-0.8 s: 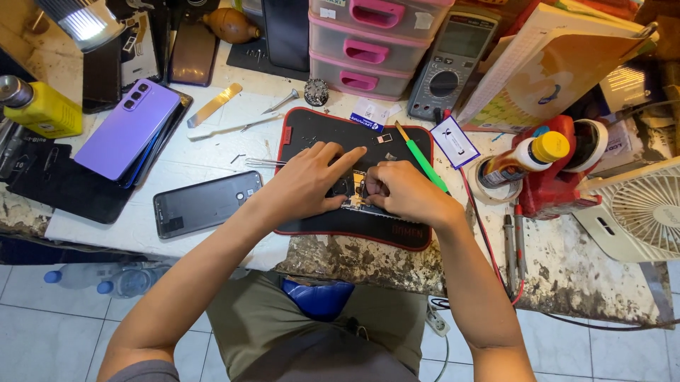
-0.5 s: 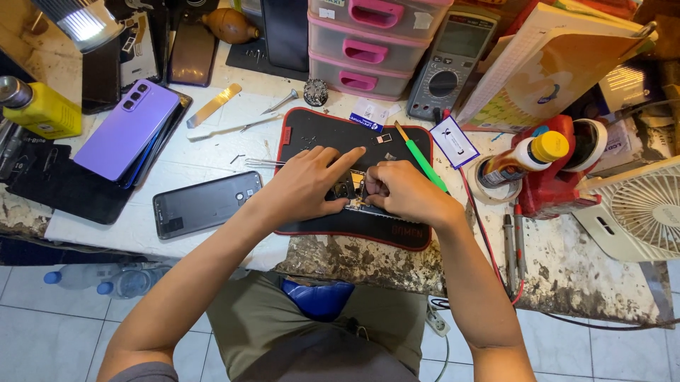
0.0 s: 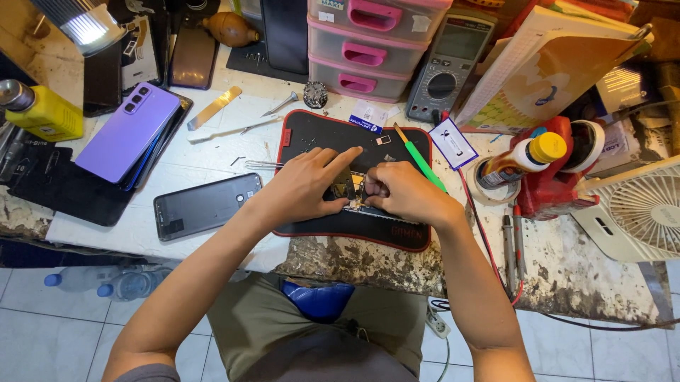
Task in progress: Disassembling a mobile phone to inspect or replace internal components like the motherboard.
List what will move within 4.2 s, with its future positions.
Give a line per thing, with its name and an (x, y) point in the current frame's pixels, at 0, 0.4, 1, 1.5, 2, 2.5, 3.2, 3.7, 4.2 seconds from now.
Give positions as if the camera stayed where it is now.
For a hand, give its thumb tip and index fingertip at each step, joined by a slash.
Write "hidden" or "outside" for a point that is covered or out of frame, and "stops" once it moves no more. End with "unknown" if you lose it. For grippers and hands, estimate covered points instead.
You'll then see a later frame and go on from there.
opened black phone with exposed internals: (365, 195) (365, 196) (363, 195) (361, 195) (361, 194) (361, 194) (362, 196) (369, 195) (363, 177)
left hand: (344, 204)/(357, 152) (345, 202)/(353, 149) (343, 206)/(354, 153) (344, 205)/(363, 152) (342, 204)/(361, 153) (342, 205)/(361, 151) (343, 211)/(361, 152) (344, 211)/(361, 153) (337, 170)/(338, 144)
right hand: (368, 203)/(372, 199) (366, 204)/(372, 198) (362, 203)/(372, 199) (362, 206)/(370, 200) (365, 203)/(368, 192) (364, 204)/(364, 189) (366, 203)/(364, 188) (375, 198)/(372, 166) (368, 215)/(376, 161)

